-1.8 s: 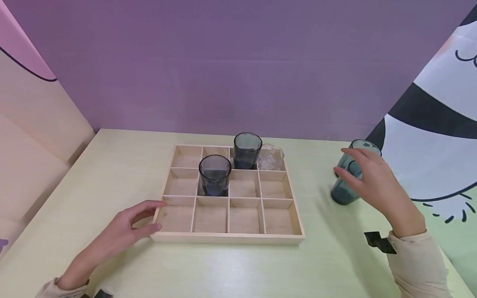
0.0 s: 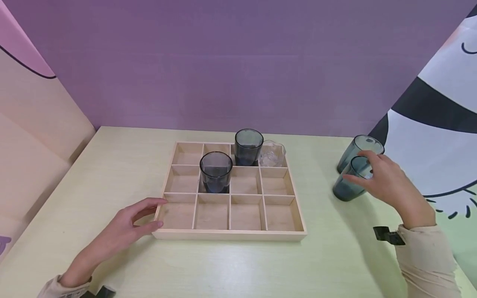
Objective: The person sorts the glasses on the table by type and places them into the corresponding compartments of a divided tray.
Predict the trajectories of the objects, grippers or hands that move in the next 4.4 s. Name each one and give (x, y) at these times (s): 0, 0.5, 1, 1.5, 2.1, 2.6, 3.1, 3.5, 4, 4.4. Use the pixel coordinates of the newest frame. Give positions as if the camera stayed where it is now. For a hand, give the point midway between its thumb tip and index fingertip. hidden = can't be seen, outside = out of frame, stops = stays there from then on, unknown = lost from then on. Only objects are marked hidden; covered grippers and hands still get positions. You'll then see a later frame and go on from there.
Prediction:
dark blue-gray glass tumbler: (353, 179) (353, 179) (352, 178) (350, 178) (341, 176) (331, 172) (323, 164) (314, 160) (301, 158) (286, 157)
right hand: (355, 165) (353, 167) (352, 167) (350, 167) (341, 165) (331, 162) (322, 155) (313, 151) (299, 149) (284, 149)

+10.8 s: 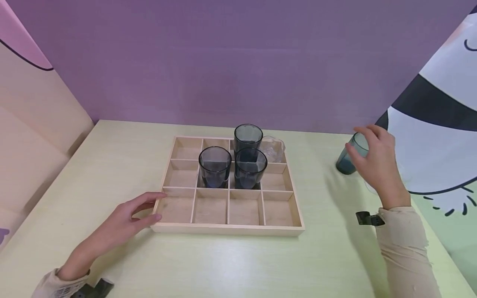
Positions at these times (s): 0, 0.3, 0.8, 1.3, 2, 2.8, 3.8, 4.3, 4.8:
dark blue-gray glass tumbler: (356, 153) (356, 153) (356, 153) (357, 153) (357, 154) (353, 153) (344, 147) (338, 147) (331, 149)
right hand: (357, 138) (363, 138) (368, 136) (368, 140) (367, 141) (363, 140) (352, 135) (344, 136) (334, 140)

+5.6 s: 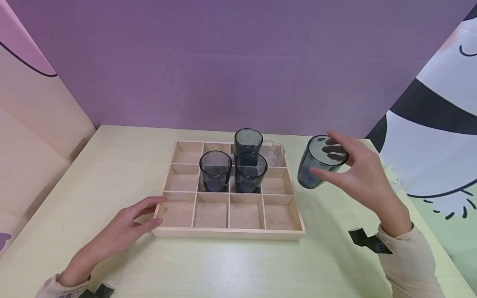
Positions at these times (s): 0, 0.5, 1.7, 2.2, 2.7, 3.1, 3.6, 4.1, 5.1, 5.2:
dark blue-gray glass tumbler: (321, 161) (307, 170) (288, 193) (287, 199) (287, 203) stops
right hand: (326, 153) (311, 162) (291, 186) (290, 189) (289, 194) (288, 197) (288, 196) (300, 191) (330, 168) (334, 165)

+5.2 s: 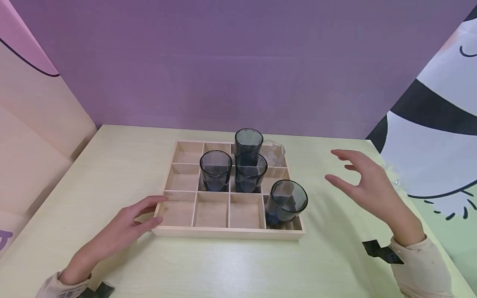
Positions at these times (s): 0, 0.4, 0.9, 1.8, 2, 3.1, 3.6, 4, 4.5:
small clear glass cup: (390, 180) (390, 180) (390, 180) (390, 180) (381, 182) (378, 178) (373, 172) (357, 165) (340, 157)
right hand: (334, 165) (355, 157) (372, 159) (383, 169) (383, 169) (378, 167) (371, 162) (355, 158) (339, 154)

